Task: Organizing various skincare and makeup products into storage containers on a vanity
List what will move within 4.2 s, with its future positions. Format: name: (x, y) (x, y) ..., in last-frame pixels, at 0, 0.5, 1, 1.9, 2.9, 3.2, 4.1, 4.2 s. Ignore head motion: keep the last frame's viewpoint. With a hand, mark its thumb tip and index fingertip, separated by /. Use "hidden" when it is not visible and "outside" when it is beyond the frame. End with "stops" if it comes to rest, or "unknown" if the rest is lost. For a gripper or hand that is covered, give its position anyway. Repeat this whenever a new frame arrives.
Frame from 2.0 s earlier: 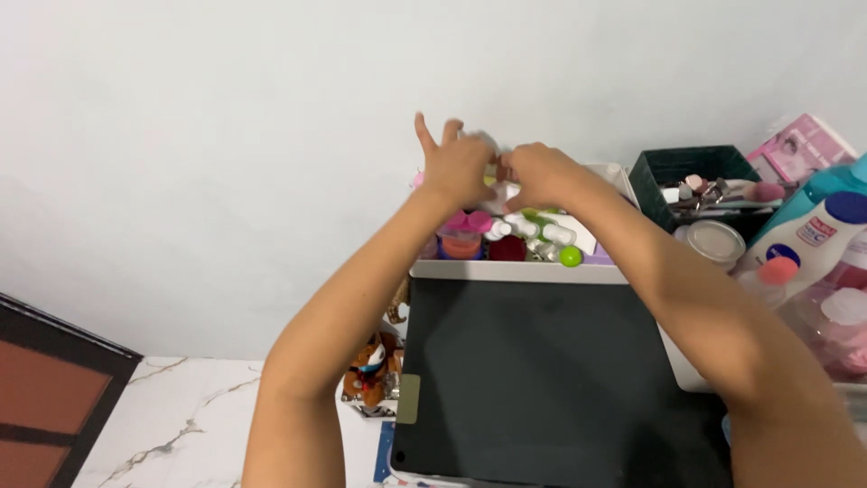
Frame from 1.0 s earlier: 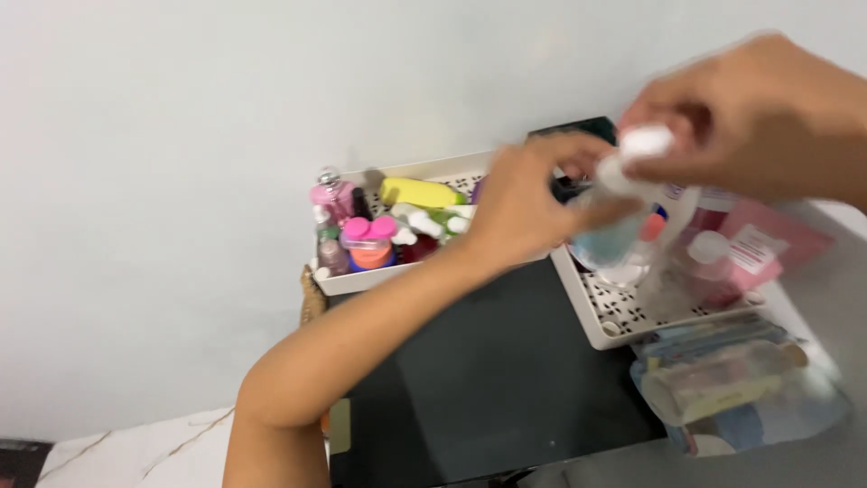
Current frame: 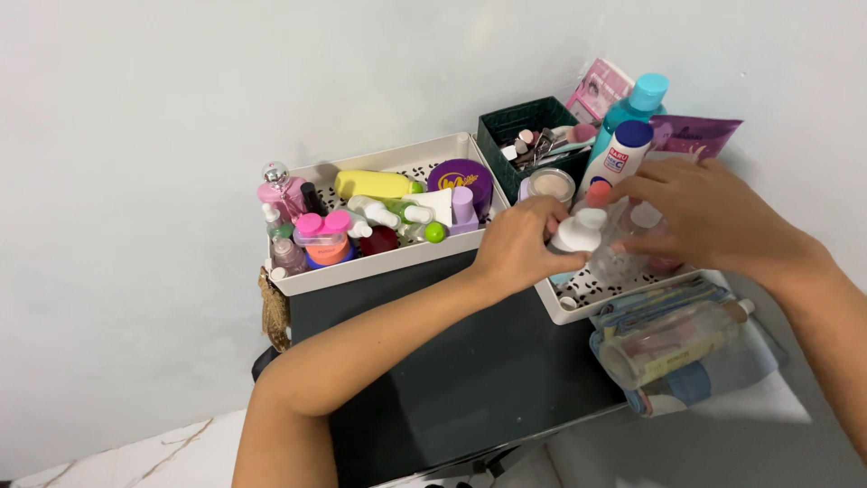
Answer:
pale blue pump bottle with white top: (573, 244) (566, 241) (567, 231) (567, 231) (567, 231) (568, 230) (569, 224) (572, 224)
pink perfume bottle with silver cap: (280, 192) (280, 192) (280, 192) (287, 193) (619, 233) (611, 252) stops
left hand: (583, 258)/(565, 226) (569, 258)/(557, 213) (373, 175)/(364, 153) (279, 198)/(275, 180) (624, 249)/(612, 217) (624, 267)/(610, 224) (576, 241)/(587, 187) (576, 240)/(588, 189)
right hand: (617, 246)/(609, 203) (579, 256)/(573, 209) (465, 174)/(462, 140) (282, 200)/(255, 173) (637, 251)/(617, 200) (634, 265)/(601, 226) (615, 262)/(623, 220) (614, 254)/(628, 221)

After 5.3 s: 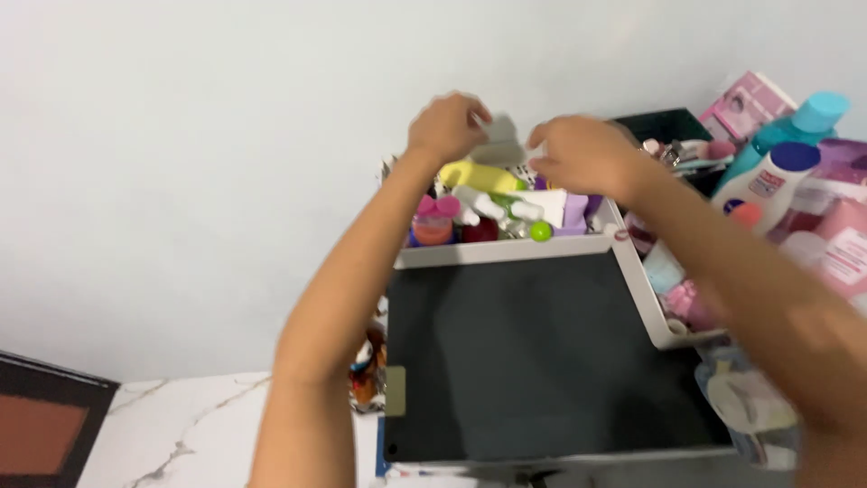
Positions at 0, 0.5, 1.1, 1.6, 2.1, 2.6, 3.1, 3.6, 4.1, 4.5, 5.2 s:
pale blue pump bottle with white top: (664, 266) (664, 266) (664, 266) (664, 266) (709, 277) (694, 281) (657, 232) stops
yellow bottle with green cap: (480, 178) (484, 166) (493, 160) (619, 91) (803, 300) (700, 296) (676, 284) stops
round purple jar with yellow logo: (591, 201) (591, 201) (591, 201) (591, 201) (591, 201) (591, 201) (591, 201) (591, 201) (541, 176) (533, 176) (543, 100)
left hand: (479, 139)/(487, 128) (471, 177)/(473, 162) (476, 174)/(476, 162) (523, 158)/(526, 159) (737, 245)/(770, 216) (742, 255)/(772, 236) (727, 218)/(778, 194) (505, 198)/(516, 200) (524, 256)/(524, 253) (525, 261)/(525, 260) (526, 265)/(530, 266)
right hand: (532, 164)/(534, 152) (491, 193)/(500, 168) (501, 166)/(501, 153) (636, 98)/(641, 59) (863, 322)/(837, 280) (759, 301)/(742, 272) (763, 257)/(773, 249) (623, 142)/(603, 133) (587, 198)/(525, 152) (564, 217)/(518, 159) (567, 152)/(528, 53)

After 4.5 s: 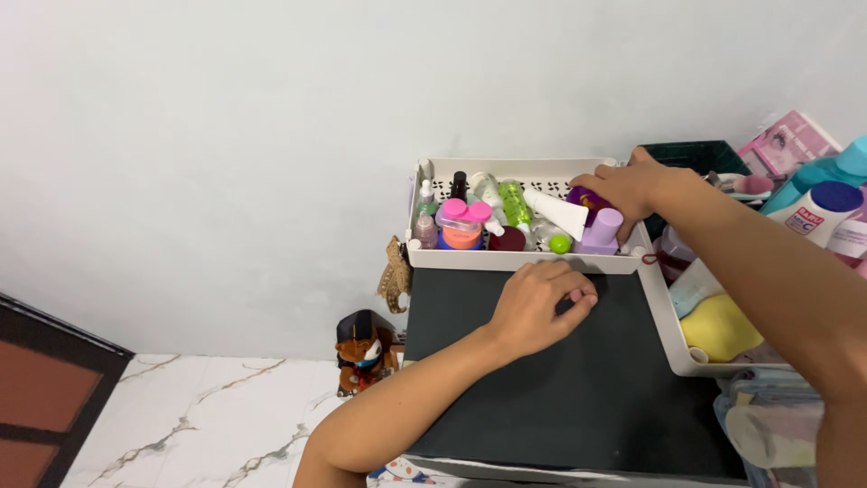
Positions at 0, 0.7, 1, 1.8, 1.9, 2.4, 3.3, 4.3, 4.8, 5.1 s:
round purple jar with yellow logo: (589, 202) (625, 130) (656, 282) (650, 323) (648, 321) (651, 310) (660, 307) stops
white squeeze tube: (557, 213) (557, 213) (557, 213) (557, 213) (557, 213) (557, 213) (570, 212) (700, 338) (698, 340) (715, 330)
left hand: (590, 298)/(590, 296) (590, 302)/(595, 304) (561, 273)/(568, 279) (602, 317)/(605, 300) (606, 319)/(607, 295) (596, 313)/(603, 272) (603, 313)/(601, 260) (612, 318)/(612, 263) (639, 329)/(635, 273) (612, 265)/(613, 249)
right hand: (620, 249)/(575, 183) (646, 187)/(616, 80) (704, 330)/(622, 236) (667, 357)/(634, 270) (665, 356)/(633, 270) (619, 255)/(626, 223) (574, 208)/(579, 197) (706, 299)/(711, 279) (685, 303)/(712, 272) (633, 200)/(652, 191)

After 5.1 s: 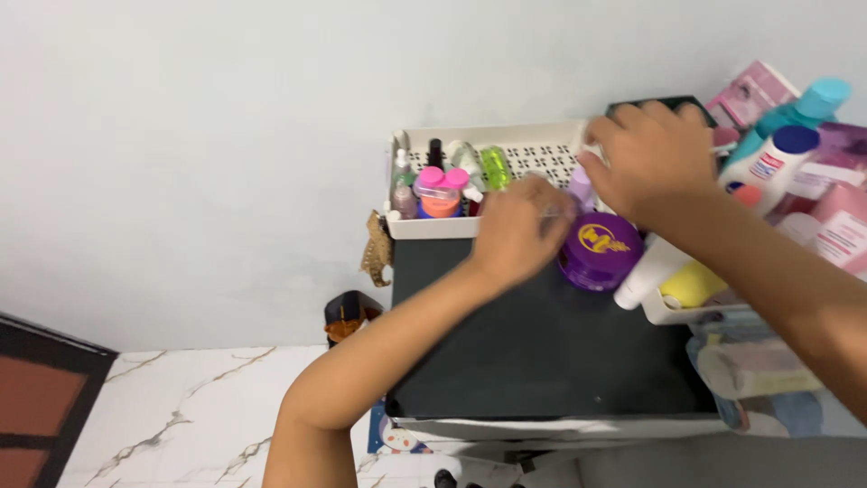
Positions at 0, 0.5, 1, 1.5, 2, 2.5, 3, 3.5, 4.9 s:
green spray bottle with white cap: (496, 169) (487, 184) (537, 219) (646, 296) (637, 328) (639, 313) (619, 301) stops
clear spray bottle with white cap: (465, 161) (465, 161) (465, 161) (465, 161) (465, 161) (465, 161) (465, 161) (471, 121) (591, 286)
left hand: (564, 218)/(565, 203) (469, 142)/(465, 135) (472, 132)/(471, 128) (543, 138)/(558, 137) (639, 193)/(651, 198) (583, 149)/(598, 152) (430, 92)/(419, 98) (478, 117)/(475, 110) (513, 188)/(522, 190)
right hand: (580, 155)/(597, 146) (495, 160)/(499, 158) (495, 148)/(498, 141) (686, 291)/(652, 250) (677, 321)/(644, 313) (659, 338)/(647, 271) (493, 145)/(492, 139) (474, 132)/(491, 133) (577, 225)/(595, 212)

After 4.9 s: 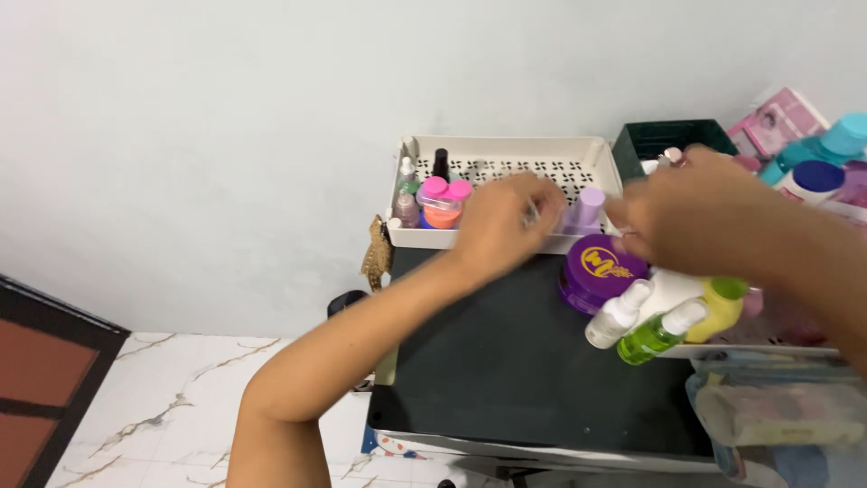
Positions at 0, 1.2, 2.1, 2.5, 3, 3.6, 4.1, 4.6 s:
slim purple bottle with black cap: (440, 164) (579, 319) (594, 290) stops
square lilac bottle: (584, 213) (584, 213) (583, 219) (587, 179) (551, 244) stops
left hand: (550, 204)/(558, 206) (612, 293)/(594, 279) (530, 187)/(522, 179) (526, 195)/(521, 196) (489, 170)/(491, 176) (472, 166)/(475, 171) (459, 168)/(461, 173) (479, 174)/(484, 182)
right hand: (618, 246)/(636, 233) (612, 140)/(624, 118) (588, 238)/(581, 210) (592, 188)/(591, 167) (559, 246)/(553, 218) (573, 193)/(539, 184) (570, 209)/(542, 205) (579, 206)/(554, 179)

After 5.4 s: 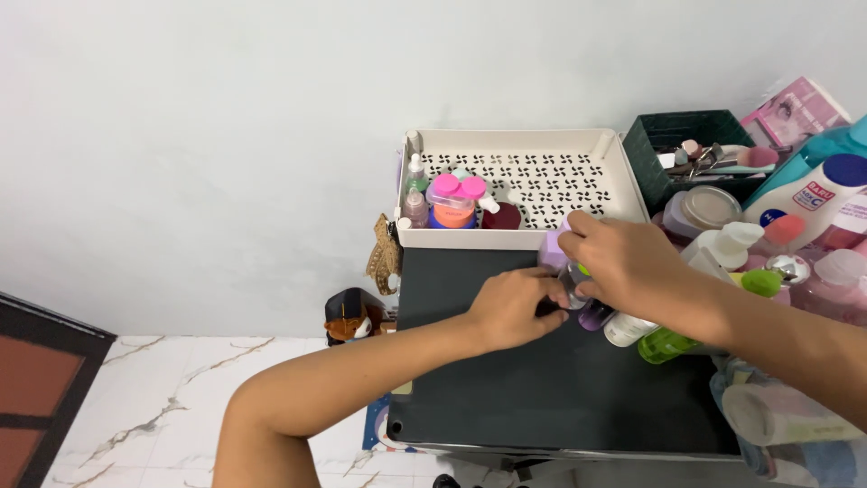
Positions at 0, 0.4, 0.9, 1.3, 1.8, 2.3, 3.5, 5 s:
contact lens case with pink lids: (458, 190) (458, 190) (435, 177) (506, 142) (555, 205) (559, 216) stops
green dropper bottle with white top: (416, 178) (416, 178) (416, 178) (416, 178) (427, 163) (502, 198) hidden (643, 365)
small mint tube with white cap: (481, 197) (481, 197) (481, 197) (481, 197) (481, 197) (481, 197) (481, 197) (602, 311)
left hand: (561, 314)/(560, 305) (546, 297)/(550, 295) (399, 177)/(402, 179) (424, 184)/(422, 163) (431, 172)/(424, 163) (517, 208)/(512, 201) (682, 367)/(703, 329) (601, 325)/(598, 288)
right hand: (586, 297)/(578, 259) (529, 227)/(536, 217) (448, 214)/(447, 167) (517, 167)/(521, 141) (564, 225)/(564, 200) (551, 158)/(556, 126) (635, 260)/(629, 231) (611, 298)/(621, 274)

